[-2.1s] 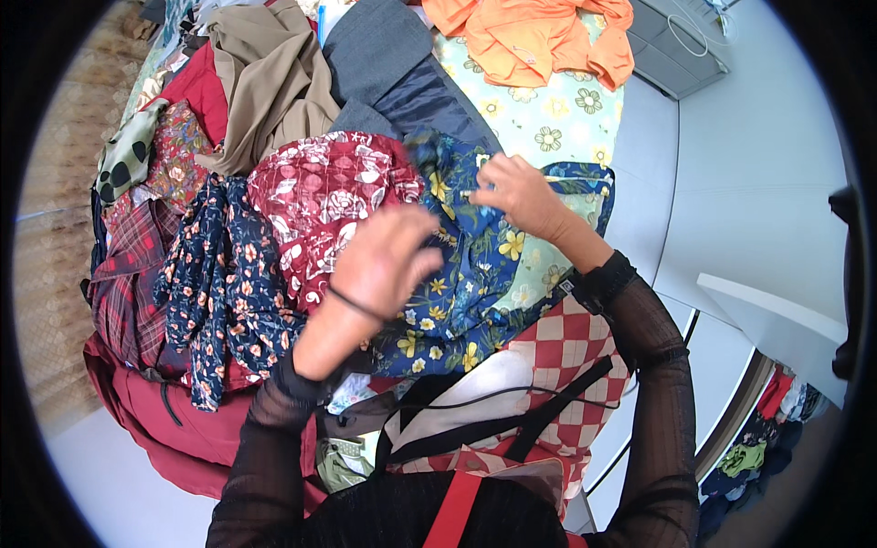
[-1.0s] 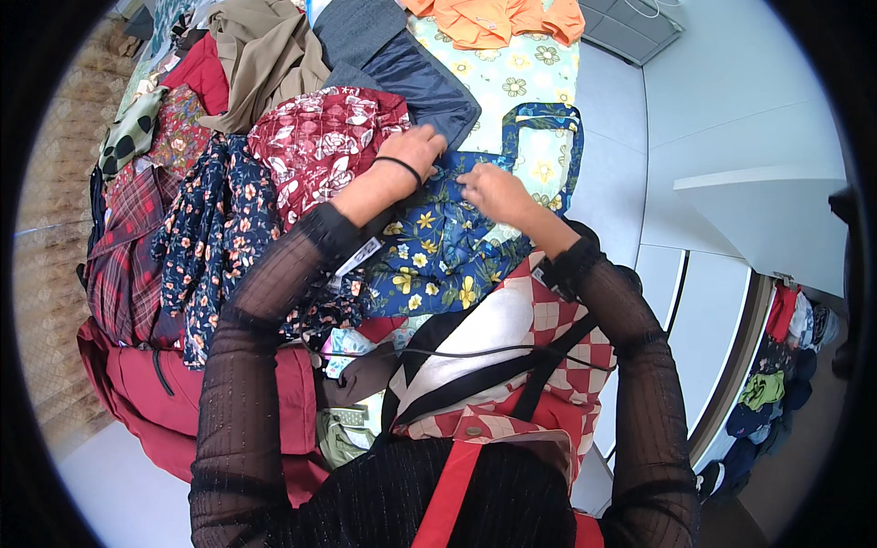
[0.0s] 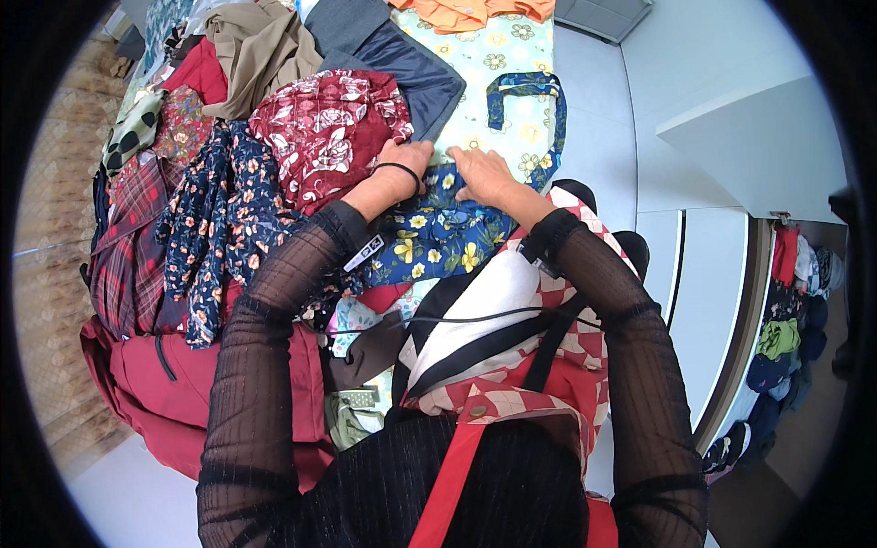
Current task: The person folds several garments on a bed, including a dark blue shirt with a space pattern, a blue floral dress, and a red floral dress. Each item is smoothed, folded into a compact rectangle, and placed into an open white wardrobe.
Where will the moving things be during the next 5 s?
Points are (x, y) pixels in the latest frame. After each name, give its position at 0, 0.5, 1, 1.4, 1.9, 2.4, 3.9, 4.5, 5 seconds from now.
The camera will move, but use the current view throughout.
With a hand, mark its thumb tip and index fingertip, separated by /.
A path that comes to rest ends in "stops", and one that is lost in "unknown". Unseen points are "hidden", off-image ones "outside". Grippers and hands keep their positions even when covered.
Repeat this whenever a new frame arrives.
blue dress with yellow flowers: (438, 227) (440, 232) (443, 233) (443, 241) (430, 196) (440, 212) (437, 83) (470, 172) (465, 116)
left hand: (421, 190)/(426, 161) (427, 221)/(423, 212) (424, 224)/(427, 188) (429, 219)/(438, 206) (414, 180)/(424, 159) (441, 208)/(442, 186) (451, 87)/(437, 68) (458, 140)/(493, 155) (493, 123)/(476, 102)
right hand: (458, 194)/(455, 167) (466, 224)/(457, 212) (458, 215)/(454, 187) (470, 270)/(458, 253) (458, 212)/(436, 196) (465, 205)/(460, 199) (461, 197)/(474, 201) (518, 182)/(518, 201) (483, 195)/(484, 202)

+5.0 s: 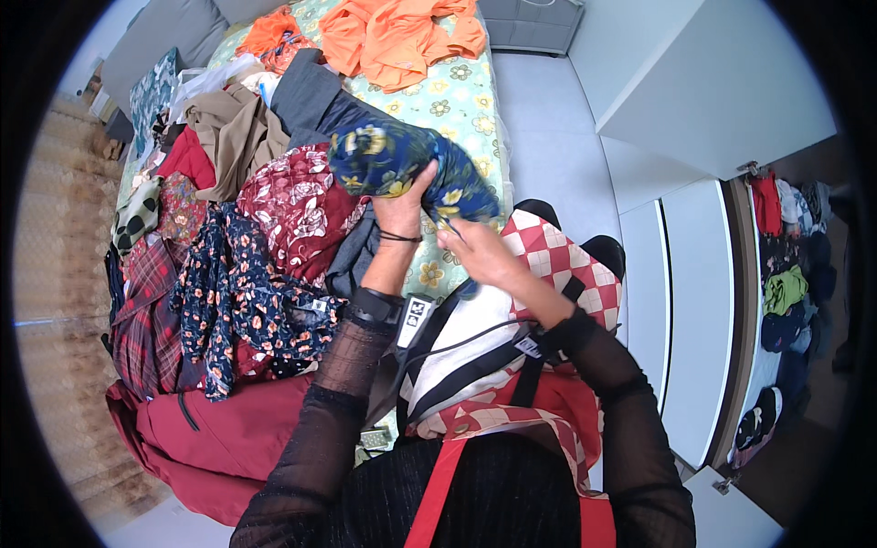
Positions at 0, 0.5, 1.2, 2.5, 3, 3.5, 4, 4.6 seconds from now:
blue dress with yellow flowers: (411, 167) (442, 232) (426, 253) (454, 246) (452, 248) (448, 237) (623, 272) (778, 378)
left hand: (433, 168)/(418, 152) (430, 202)/(444, 204) (423, 233)/(449, 242) (460, 237)/(461, 234) (450, 242)/(447, 236) (444, 229)/(447, 224) (479, 219)/(481, 211) (519, 245)/(521, 251)
right hand: (442, 234)/(446, 240) (475, 206)/(468, 222) (464, 248)/(461, 234) (483, 258)/(480, 246) (480, 263)/(474, 244) (467, 252)/(470, 239) (475, 265)/(503, 214) (784, 385)/(780, 376)

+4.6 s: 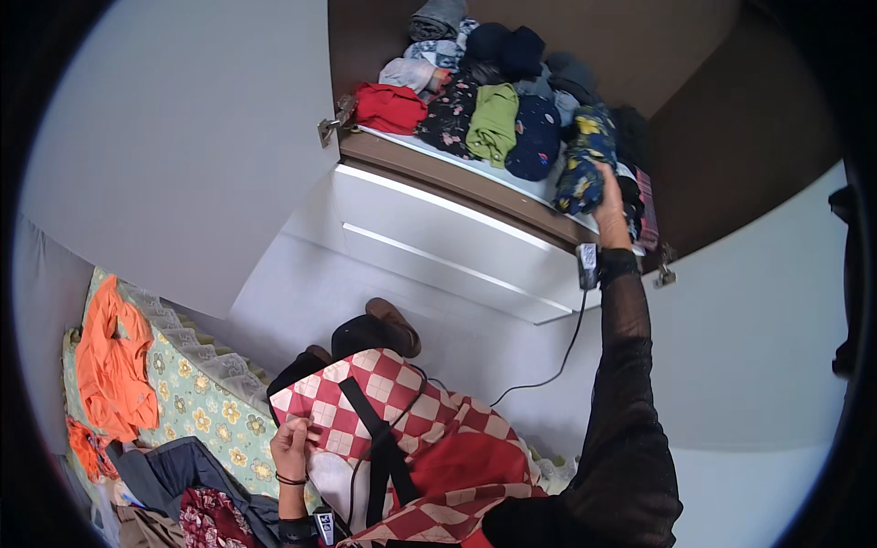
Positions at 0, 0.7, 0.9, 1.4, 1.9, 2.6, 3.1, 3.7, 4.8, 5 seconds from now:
blue dress with yellow flowers: (586, 160) hidden hidden hidden (556, 236) stops
red dress with white flowers: (212, 521) (212, 521) (212, 521) (213, 526) outside (298, 417) (244, 450) (305, 487) (326, 473) (332, 467)
left hand: (300, 424)/(308, 423) (321, 421)/(317, 418) (287, 457)/(278, 450) outside unknown
right hand: (595, 160)/(583, 160) (568, 144)/(579, 138) (562, 127)/(573, 120) (363, 309)/(347, 302) (189, 538)/(136, 500) (228, 333)/(182, 319) (163, 444)/(155, 434) (353, 494)/(296, 466) (264, 405)/(259, 374) (270, 397)/(279, 366)

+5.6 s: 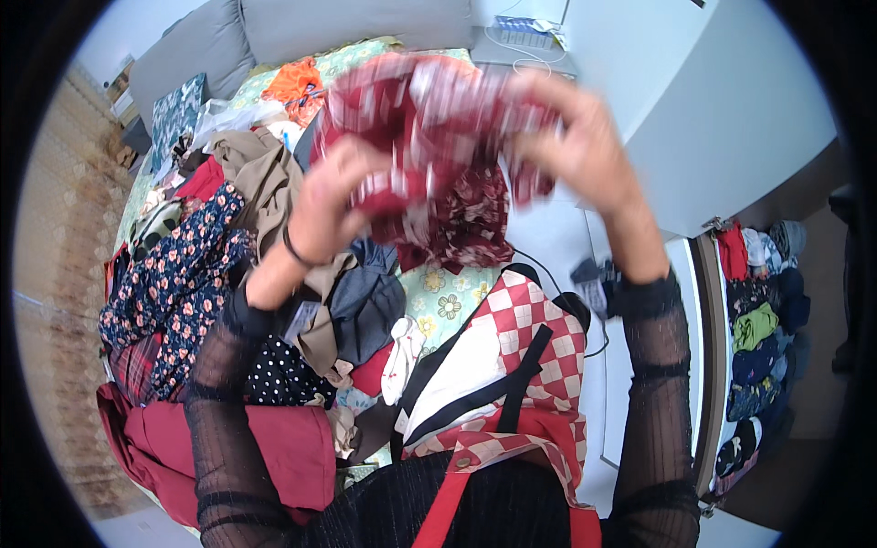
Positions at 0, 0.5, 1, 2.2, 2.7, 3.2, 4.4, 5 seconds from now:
red dress with white flowers: (438, 158) (422, 272) (441, 275) (541, 158) (469, 204) (518, 203) (465, 152) (538, 149)
left hand: (372, 205)/(385, 171) (381, 242)/(370, 233) (443, 230)/(435, 210) unknown
right hand: (513, 150)/(492, 115) (459, 330)/(450, 322) (528, 282)/(526, 263) unknown

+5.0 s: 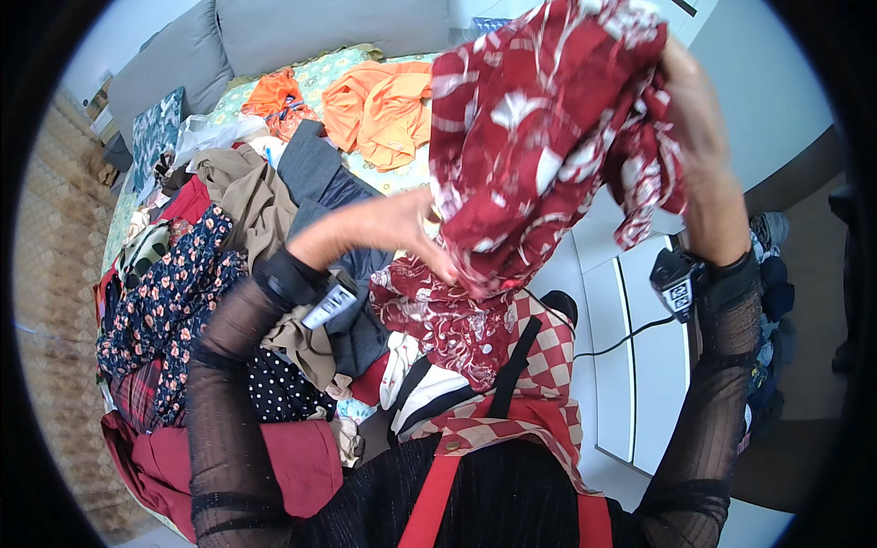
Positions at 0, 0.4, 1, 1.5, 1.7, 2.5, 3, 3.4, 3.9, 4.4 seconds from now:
red dress with white flowers: (521, 178) (533, 170) (419, 5) (397, 193) (402, 203) (408, 219) (413, 199) (420, 186) (420, 208) (403, 207)
left hand: (447, 279)/(477, 219) (448, 186)/(477, 160) (356, 21)/(358, 12) (404, 342)/(394, 285) (394, 314)/(394, 287) (423, 172)/(414, 158) (403, 135)/(403, 136) (489, 157)/(490, 144) (446, 294)/(436, 253) (413, 280)/(414, 263)
right hand: (651, 39)/(612, 30) (790, 86)/(776, 77) outside (399, 306)/(399, 307) (424, 290)/(425, 296) (467, 206)/(464, 206) (473, 158)/(464, 159) (490, 143)/(479, 139) (494, 142)/(488, 143) (390, 150)/(392, 134)

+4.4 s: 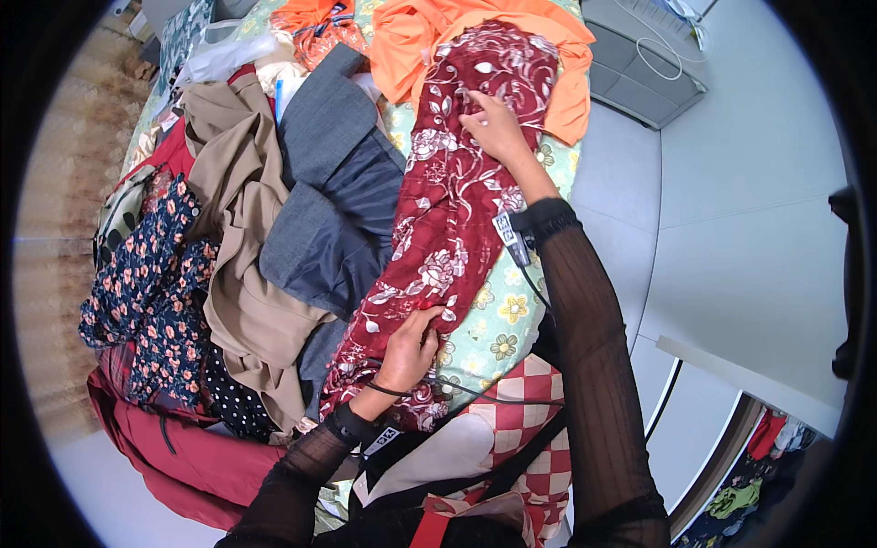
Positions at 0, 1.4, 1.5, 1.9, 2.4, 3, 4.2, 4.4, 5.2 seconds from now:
red dress with white flowers: (452, 219) (396, 365) (401, 365) (397, 375) (415, 340) (423, 333) (463, 216) (450, 229) (444, 260)
left hand: (431, 333)/(439, 310) (367, 459)/(345, 422) (388, 446)/(366, 411) (410, 495)/(414, 474) (409, 498)/(420, 474) (369, 405)/(389, 387) (454, 75)/(425, 74) (422, 63)/(404, 63) (469, 102)/(465, 106)
right hand: (459, 117)/(470, 91) (430, 467)/(413, 468) (429, 467)/(412, 467) (425, 473)/(414, 469) (418, 445)/(410, 425) (462, 367)/(462, 349) (537, 80)/(543, 71) (511, 118)/(503, 112) (520, 171)/(516, 160)

